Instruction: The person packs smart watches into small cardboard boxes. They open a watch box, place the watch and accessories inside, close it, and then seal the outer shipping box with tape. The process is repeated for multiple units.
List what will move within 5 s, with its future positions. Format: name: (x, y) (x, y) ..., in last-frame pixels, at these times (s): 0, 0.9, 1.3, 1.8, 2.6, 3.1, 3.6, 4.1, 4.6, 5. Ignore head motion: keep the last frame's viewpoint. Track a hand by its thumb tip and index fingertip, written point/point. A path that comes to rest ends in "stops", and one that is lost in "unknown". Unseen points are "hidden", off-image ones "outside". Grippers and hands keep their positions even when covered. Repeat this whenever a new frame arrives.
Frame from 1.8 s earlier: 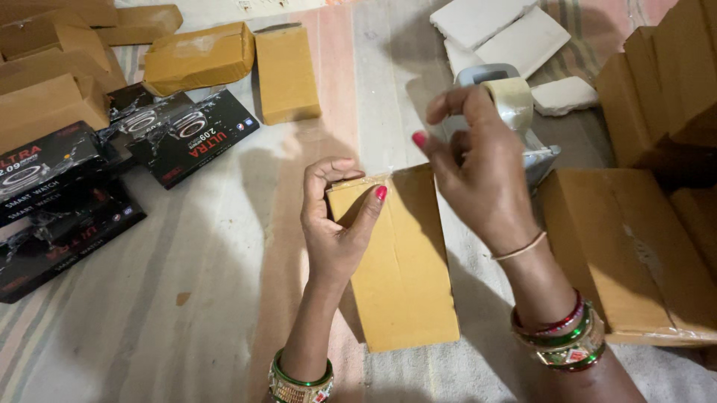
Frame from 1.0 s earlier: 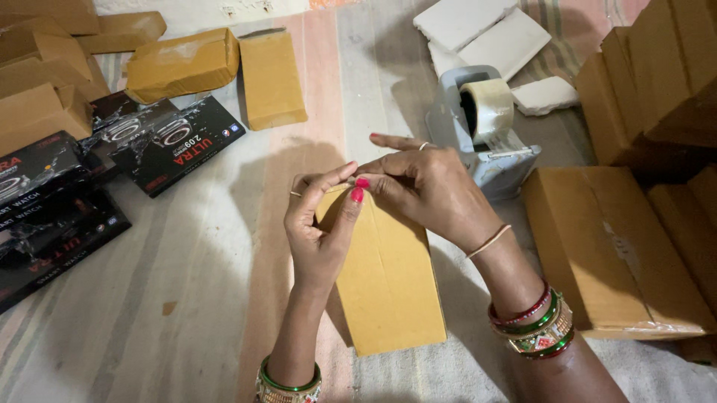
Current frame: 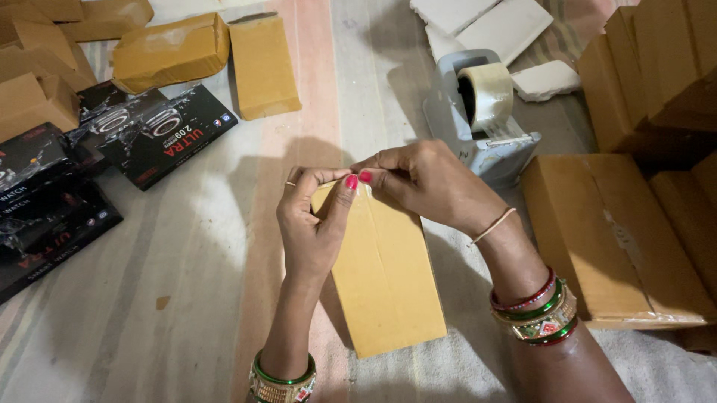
small taped yellow cardboard box: (383, 269) (383, 275) (366, 240) (353, 187) (349, 196) (348, 195) (347, 196) (346, 197) (351, 200) (343, 195)
left hand: (352, 178)/(345, 176) (351, 184)/(345, 185) (305, 170)/(302, 169) (265, 166)/(273, 162) (285, 179)/(285, 170) (297, 189)/(281, 171) (284, 190)/(281, 170) (284, 192)/(282, 172) (282, 189)/(278, 174) (215, 189)/(238, 173)
right hand: (374, 179)/(361, 175) (369, 185)/(363, 183) (374, 221)/(356, 161) (336, 215)/(334, 179) (379, 158)/(411, 129) (337, 191)/(344, 149) (344, 187)/(350, 144) (371, 167)/(395, 134) (378, 169)/(414, 133) (475, 108)/(444, 115)

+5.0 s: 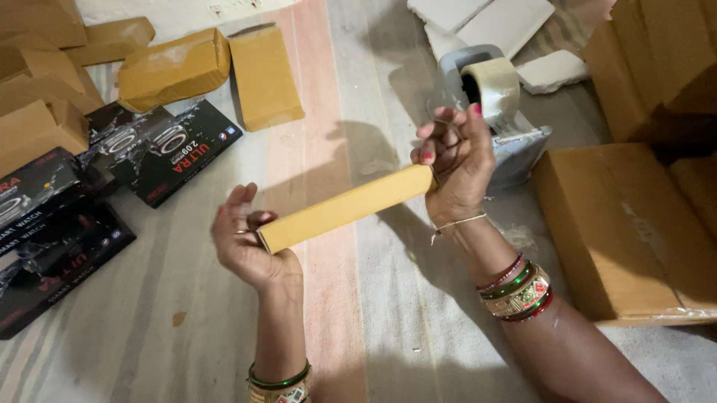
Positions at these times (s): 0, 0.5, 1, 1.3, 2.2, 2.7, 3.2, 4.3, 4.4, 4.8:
small taped yellow cardboard box: (347, 208) (368, 226) (359, 242) (358, 244) (353, 238) (358, 235) (328, 195) (349, 226) (354, 227) (356, 228)
left hand: (224, 209)/(245, 192) (281, 187)/(287, 188) (328, 195)/(304, 191) (340, 202)/(308, 198) (284, 198)/(284, 191) (295, 210)/(280, 218) (219, 199)/(250, 210) (284, 218)/(280, 214) (289, 219)/(283, 215) (302, 226)/(285, 216)
right hand: (474, 115)/(443, 124) (421, 156)/(421, 153) (392, 226)/(423, 172) (377, 232)/(408, 175) (408, 214)/(420, 171) (420, 208)/(435, 178) (438, 192)/(438, 152) (406, 215)/(422, 174) (411, 213)/(429, 173) (404, 223)/(427, 172)

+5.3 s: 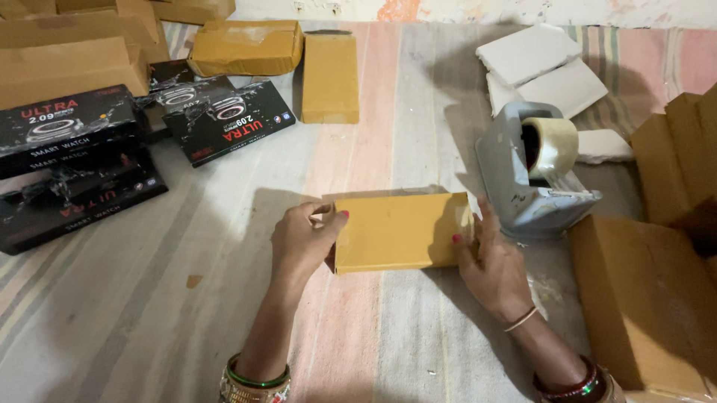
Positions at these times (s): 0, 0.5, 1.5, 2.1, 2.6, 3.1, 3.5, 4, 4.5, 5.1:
small taped yellow cardboard box: (402, 232) (416, 197) (400, 254) outside (663, 290) (690, 302) stops
black Ultra smart watch box lid: (230, 121) (230, 121) (230, 121) (230, 121) (230, 121) (230, 121) (250, 128) (430, 220) (438, 242) (424, 232)
left hand: (343, 215)/(331, 212) (317, 185)/(318, 184) (358, 201)/(337, 192) (341, 194)/(352, 190) (330, 193)/(326, 184) (209, 161)/(186, 165) (229, 150)/(227, 163) (434, 280)/(436, 285) (392, 259)/(393, 254) (394, 255)/(394, 241)
right hand: (461, 239)/(489, 194) (516, 208)/(514, 192) (414, 310)/(433, 215) (631, 320)/(714, 246) (613, 268)/(660, 235) (573, 279)/(599, 230) (457, 317)/(450, 256) (467, 259)/(469, 236) (423, 313)/(458, 239) (421, 287)/(449, 240)

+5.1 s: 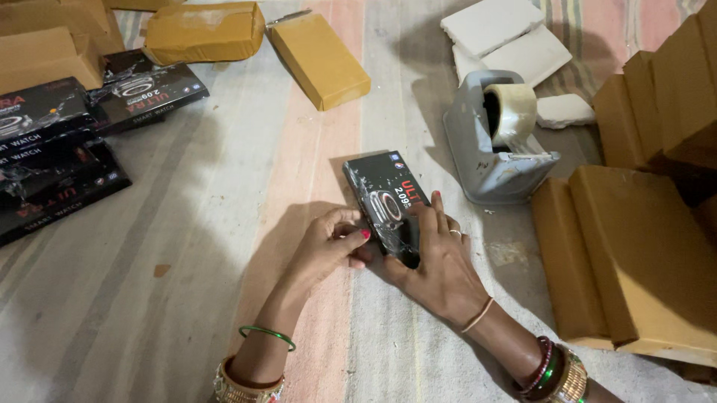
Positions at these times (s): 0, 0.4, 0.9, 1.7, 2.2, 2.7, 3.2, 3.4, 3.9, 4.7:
black Ultra smart watch box lid: (392, 207) (381, 207) (381, 205) (367, 205) (392, 189) (422, 193) (429, 192) stops
white plastic watch tray: hidden hidden (373, 230) (349, 221) (347, 215) (343, 208) (301, 171) (301, 167) (284, 188) (324, 200)
smart watch body: hidden hidden hidden hidden (391, 253) (384, 253) (377, 254) (377, 254) (385, 245) (439, 183)
black watch straps: hidden hidden hidden hidden (347, 204) (355, 207) (363, 210) stops
left hand: (366, 233)/(366, 220) (366, 226)/(364, 201) (365, 225)/(361, 206) (356, 215)/(370, 208) (349, 211)/(362, 206) (364, 209)/(319, 177) (337, 204)/(266, 145) (336, 211)/(263, 142) (273, 181)/(289, 152) (305, 183)/(328, 158)
right hand: (392, 261)/(417, 213) (398, 251)/(406, 206) (397, 244)/(404, 205) (397, 249)/(393, 209) (424, 228)/(405, 208) (407, 242)/(436, 195) (423, 230)/(431, 211) (398, 236)/(399, 231) (372, 250)/(394, 227) (453, 181)/(432, 181)

